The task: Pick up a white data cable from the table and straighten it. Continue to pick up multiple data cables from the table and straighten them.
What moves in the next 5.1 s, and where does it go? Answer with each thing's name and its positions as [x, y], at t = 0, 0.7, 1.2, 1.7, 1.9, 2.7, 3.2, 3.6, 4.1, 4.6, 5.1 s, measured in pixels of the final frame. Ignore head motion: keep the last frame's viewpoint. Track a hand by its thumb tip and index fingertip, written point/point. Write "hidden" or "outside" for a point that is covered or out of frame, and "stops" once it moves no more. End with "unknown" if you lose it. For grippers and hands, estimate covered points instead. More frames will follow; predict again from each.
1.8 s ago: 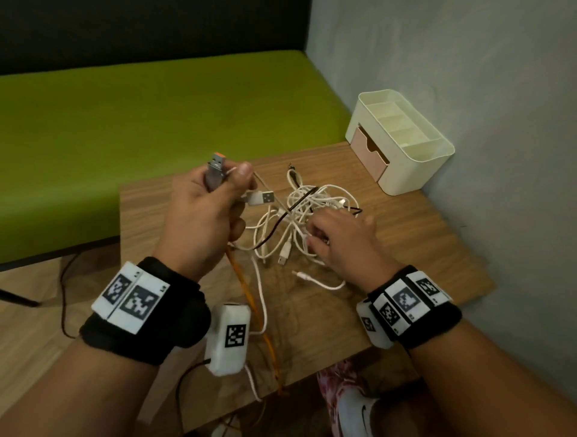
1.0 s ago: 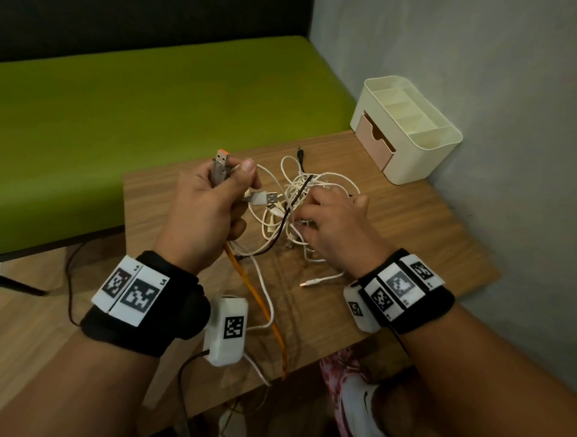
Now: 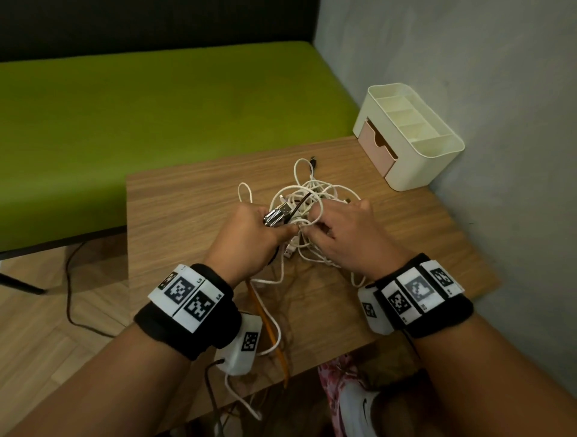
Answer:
bunch of white and orange USB cables: [252, 286] [231, 280] [216, 282] [213, 286] [217, 277] [249, 262] [274, 268] [244, 234] [269, 260] [262, 251] [264, 282]
tangle of white and black cables: [307, 205] [305, 215] [292, 215] [296, 220] [305, 214] [299, 221] [320, 228] [306, 210] [314, 196] [320, 203] [314, 197]
left hand: [298, 225]/[283, 238] [270, 229]/[279, 199] [234, 223]/[226, 143] [240, 226]/[252, 195] [224, 212]/[237, 183] [270, 167]/[260, 178] [313, 191]/[315, 192] [231, 114]/[234, 136] [267, 151]/[278, 172] [274, 155]/[265, 184] [319, 220]/[298, 233]
right hand: [302, 224]/[314, 229] [298, 216]/[306, 223] [279, 225]/[280, 226] [283, 221]/[280, 219] [286, 230]/[283, 229] [293, 186]/[294, 169] [304, 171]/[318, 149] [314, 238]/[328, 229] [285, 217]/[283, 210] [322, 230]/[319, 237] [317, 210]/[317, 214]

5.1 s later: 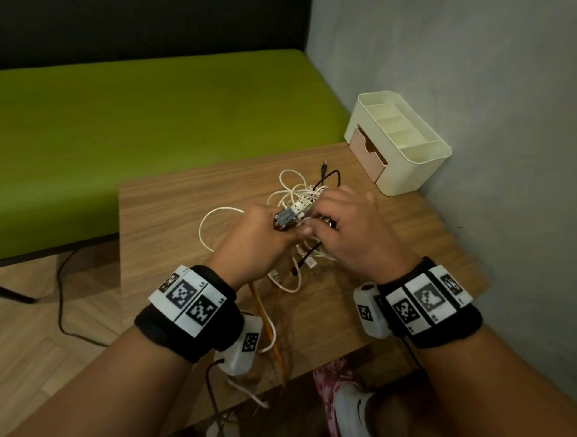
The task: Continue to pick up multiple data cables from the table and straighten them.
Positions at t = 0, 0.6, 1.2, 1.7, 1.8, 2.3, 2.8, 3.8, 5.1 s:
bunch of white and orange USB cables: [255, 288] [224, 263] [240, 278] [239, 256] [208, 227] [235, 276] [263, 279] [277, 291] [273, 295]
tangle of white and black cables: [304, 204] [320, 208] [323, 206] [314, 212] [319, 212] [316, 213] [315, 224] [325, 247] [328, 238]
left hand: [309, 227]/[288, 240] [249, 191]/[246, 210] [273, 201]/[271, 216] [260, 153]/[258, 192] [202, 115]/[205, 153] [262, 182]/[272, 180] [289, 196]/[295, 217] [324, 225]/[315, 245] [310, 228]/[312, 241]
right hand: [307, 216]/[308, 221] [324, 202]/[323, 209] [299, 228]/[312, 242] [310, 218]/[311, 222] [317, 215]/[315, 214] [305, 225]/[313, 231] [317, 227]/[317, 226] [315, 232]/[320, 231] [326, 213]/[319, 211]

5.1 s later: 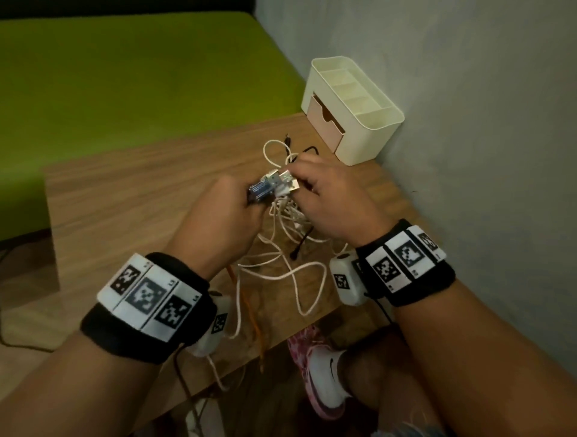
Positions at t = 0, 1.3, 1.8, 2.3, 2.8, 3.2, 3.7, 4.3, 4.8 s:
bunch of white and orange USB cables: [234, 271] [207, 263] [335, 336] [441, 378] [297, 345] [284, 290] [270, 266] [272, 264] [280, 257]
tangle of white and black cables: [288, 209] [298, 199] [314, 197] [314, 197] [314, 197] [314, 197] [314, 197] [306, 219] [303, 216]
left hand: [268, 198]/[271, 211] [248, 193]/[256, 209] [423, 210]/[421, 226] [529, 225]/[554, 270] [336, 248]/[325, 277] [308, 225]/[287, 232] [284, 200]/[276, 210] [282, 184]/[283, 199] [283, 186]/[297, 203]
right hand: [284, 181]/[277, 180] [303, 203]/[295, 171] [385, 303]/[380, 301] outside/[374, 389] [376, 272]/[367, 247] [352, 218]/[346, 214] [339, 217]/[333, 207] [286, 185]/[289, 171] [288, 188]/[293, 189]

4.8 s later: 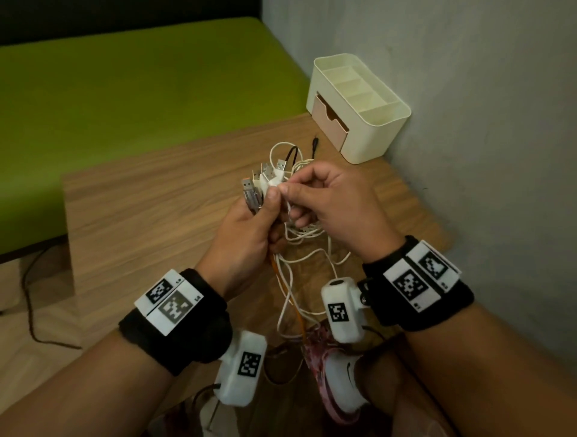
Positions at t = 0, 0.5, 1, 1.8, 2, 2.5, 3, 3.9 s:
bunch of white and orange USB cables: [275, 258] [264, 253] [214, 254] [215, 254] [213, 269] [235, 263] [241, 274] [224, 261]
tangle of white and black cables: [300, 216] [299, 197] [292, 199] [298, 197] [296, 198] [292, 212] [291, 217] [304, 211]
left hand: [277, 187]/[291, 203] [260, 174]/[279, 204] [228, 159]/[213, 184] [233, 168]/[227, 195] [245, 194]/[239, 204] [265, 196]/[249, 181] [266, 193]/[274, 201] [247, 172]/[245, 202]
right hand: [282, 189]/[287, 189] [271, 196]/[281, 217] [288, 212]/[289, 204] [308, 194]/[312, 197] [302, 188]/[306, 191] [278, 197]/[280, 199] [279, 200]/[281, 203] [295, 197]/[288, 192]

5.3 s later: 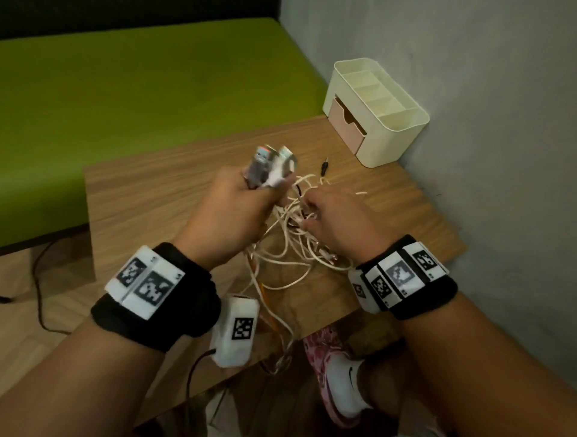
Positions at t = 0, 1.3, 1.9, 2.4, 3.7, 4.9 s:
bunch of white and orange USB cables: [251, 255] [228, 230] [215, 258] [245, 243] [231, 260] [282, 312]
tangle of white and black cables: [302, 225] [309, 211] [317, 215] [312, 213] [330, 208] [344, 237]
left hand: [289, 175]/[278, 196] [233, 114]/[236, 145] [217, 172]/[218, 187] [256, 155]/[267, 171] [242, 164]/[251, 200] [325, 228]/[306, 257]
right hand: [301, 217]/[301, 207] [307, 220]/[306, 219] [317, 196]/[310, 198] [306, 220]/[308, 225] [321, 279]/[320, 272] [344, 217]/[337, 217]

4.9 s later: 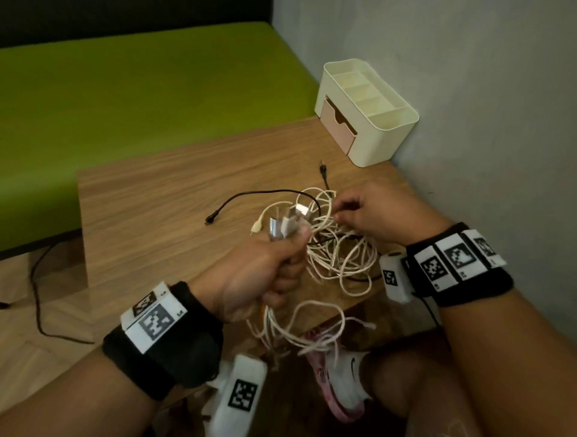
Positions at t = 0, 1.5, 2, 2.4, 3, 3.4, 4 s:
bunch of white and orange USB cables: [268, 311] [241, 256] [247, 257] [247, 254] [259, 249] [264, 256] [231, 223]
tangle of white and black cables: [334, 236] [298, 218] [302, 219] [304, 221] [300, 230] [299, 232] [292, 212]
left hand: [310, 226]/[292, 256] [264, 211]/[252, 207] [265, 194]/[258, 204] [259, 187]/[252, 198] [268, 178]/[272, 188] [274, 184]/[276, 196] [206, 143]/[216, 161]
right hand: [333, 216]/[326, 216] [311, 200]/[302, 207] [312, 227]/[306, 224] [308, 170]/[304, 173] [278, 197]/[275, 183] [277, 202]/[279, 190] [288, 197]/[285, 198]

